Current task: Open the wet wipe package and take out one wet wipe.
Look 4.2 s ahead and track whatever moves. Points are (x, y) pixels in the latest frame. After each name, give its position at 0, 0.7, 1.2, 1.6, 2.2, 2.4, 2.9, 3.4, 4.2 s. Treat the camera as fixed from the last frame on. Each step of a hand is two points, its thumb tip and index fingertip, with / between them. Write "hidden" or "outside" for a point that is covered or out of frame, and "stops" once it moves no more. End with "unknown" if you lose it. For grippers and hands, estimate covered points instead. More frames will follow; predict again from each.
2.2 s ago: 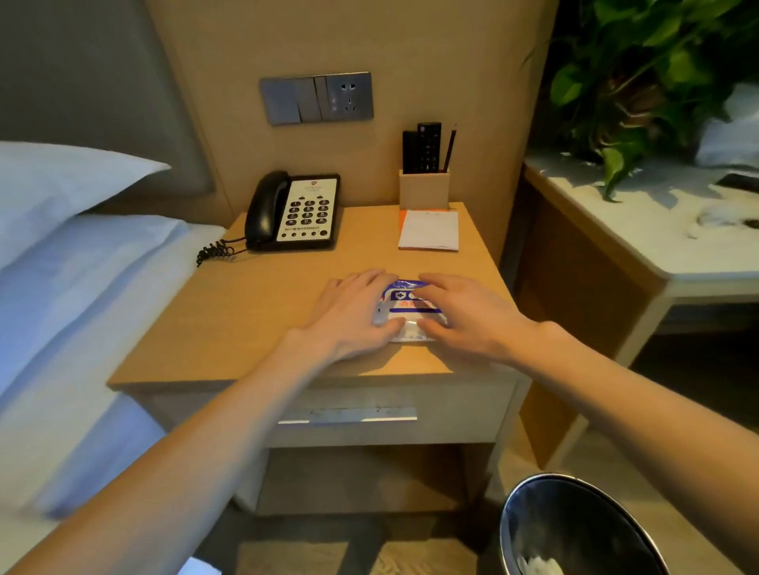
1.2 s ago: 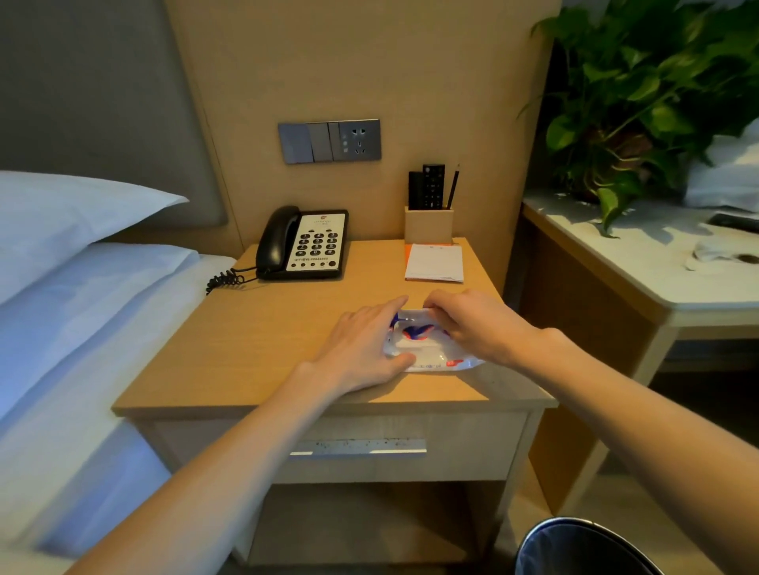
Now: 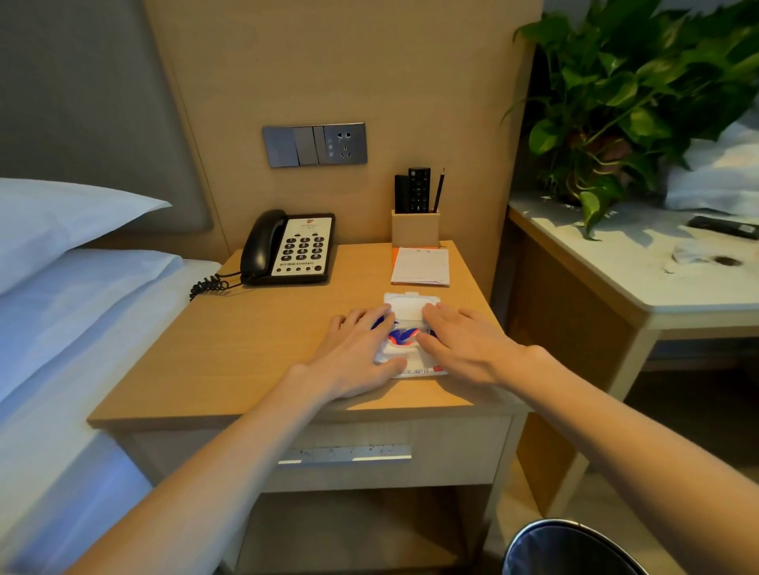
blue and white wet wipe package: (409, 346) (420, 344) (416, 346) (415, 345) (417, 347) (421, 345) (424, 345) stops
white wet wipe: hidden hidden hidden hidden (408, 323) (414, 309) (419, 299) (418, 303) (429, 319)
left hand: (408, 355)/(398, 309) (410, 346)/(407, 306) (407, 344)/(410, 302) (399, 352)/(400, 325) (396, 356)/(399, 329) (397, 356)/(398, 328) (399, 356)/(399, 331) (399, 356)/(404, 328) (401, 354)/(413, 327)
right hand: (416, 332)/(423, 325) (442, 326)/(429, 325) (430, 340)/(397, 323) (423, 328)/(412, 318) (416, 297)/(413, 299) (421, 276)/(417, 276) (431, 248)/(425, 249) (423, 262)/(419, 257) (433, 303)/(426, 300)

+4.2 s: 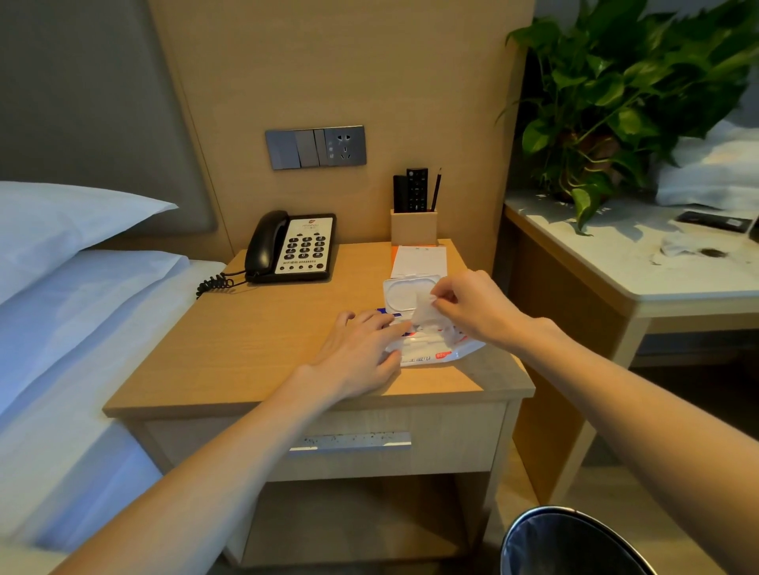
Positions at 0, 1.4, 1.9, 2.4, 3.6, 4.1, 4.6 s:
white wet wipe: (427, 311) (440, 276) (466, 255) hidden hidden hidden hidden
left hand: (400, 344)/(412, 319) (406, 349)/(410, 331) (406, 347)/(413, 310) (408, 347)/(419, 319) (403, 323)/(398, 295) (408, 328)/(399, 309) (411, 339)/(414, 324)
right hand: (430, 295)/(424, 293) (471, 223)/(460, 222) (484, 219)/(477, 218) (440, 290)/(431, 293) (419, 329)/(404, 323) (413, 323)/(402, 308) (415, 328)/(400, 328)

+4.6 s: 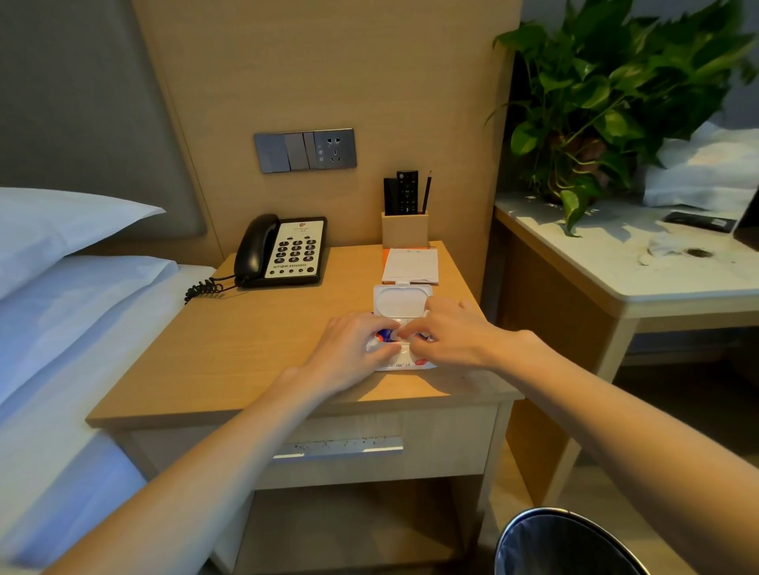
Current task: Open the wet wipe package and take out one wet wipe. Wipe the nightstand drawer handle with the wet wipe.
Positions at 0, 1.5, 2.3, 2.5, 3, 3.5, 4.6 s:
blue and white wet wipe package: (403, 343) (402, 341) (402, 336) (402, 336) (386, 336) (407, 336) (407, 336)
white wet wipe: hidden hidden hidden hidden (387, 327) (347, 356) (383, 452)
left hand: (401, 342)/(405, 327) (388, 352)/(394, 332) (392, 355)/(394, 327) (391, 349)/(387, 315) (345, 373)/(350, 329) (304, 377)/(310, 346) (304, 380)/(311, 346)
right hand: (406, 332)/(391, 332) (407, 341)/(399, 331) (411, 333)/(400, 315) (417, 320)/(401, 301) (387, 329)/(372, 306) (349, 347)/(342, 336) (407, 485)/(388, 454)

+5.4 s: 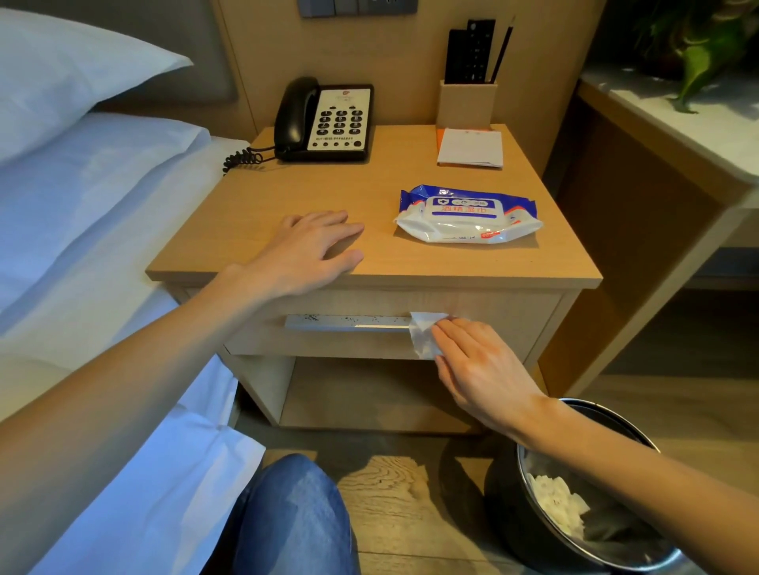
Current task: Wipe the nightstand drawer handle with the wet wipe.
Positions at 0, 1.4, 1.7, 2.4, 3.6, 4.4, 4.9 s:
white wet wipe: (427, 333) (301, 332) (281, 331) (280, 321) (345, 311) (321, 326) (292, 321)
left hand: (359, 252)/(363, 222) (299, 237)/(314, 224) (300, 239)/(315, 225) (302, 242)/(316, 223) (304, 245)/(316, 223) stops
right hand: (439, 356)/(435, 333) (346, 347)/(323, 333) (330, 350)/(303, 337) (327, 351)/(303, 321) (360, 327)/(355, 316) (349, 344)/(342, 324) (327, 349)/(317, 328)

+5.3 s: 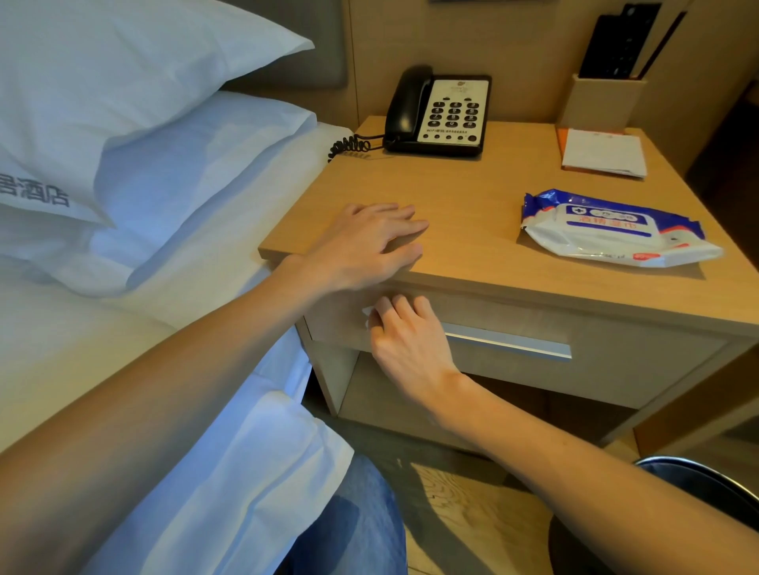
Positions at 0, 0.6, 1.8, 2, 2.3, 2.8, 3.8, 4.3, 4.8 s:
white wet wipe: (370, 314) (368, 348) hidden hidden (368, 365) (376, 361) (379, 331) (387, 334) (417, 340)
right hand: (395, 345)/(390, 329) (396, 347)/(392, 351) (396, 371)/(392, 358) (383, 344)/(379, 351) (387, 380)/(371, 366) (381, 360)/(378, 346) (385, 336)/(389, 329) (395, 340)/(396, 328) (426, 344)/(430, 332)

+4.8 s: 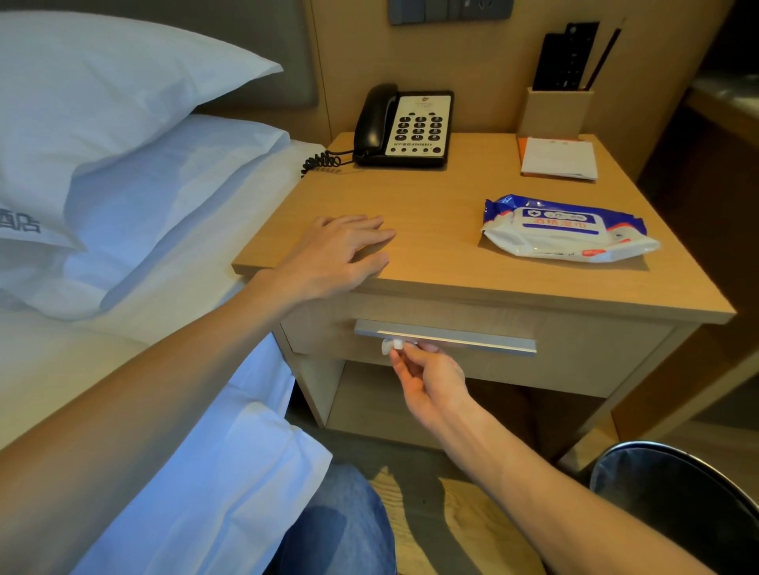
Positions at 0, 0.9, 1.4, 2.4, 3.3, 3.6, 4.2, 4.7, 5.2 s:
white wet wipe: (393, 345) (495, 358) (536, 359) (499, 344) (484, 350) (482, 350) (495, 346) (501, 346) (383, 328)
right hand: (401, 348)/(405, 336) (508, 360)/(510, 343) (543, 364)/(546, 347) (513, 348)/(502, 336) (484, 367)/(480, 349) (482, 366)/(482, 345) (488, 356)/(488, 320) (495, 354)/(494, 329) (412, 343)/(400, 333)

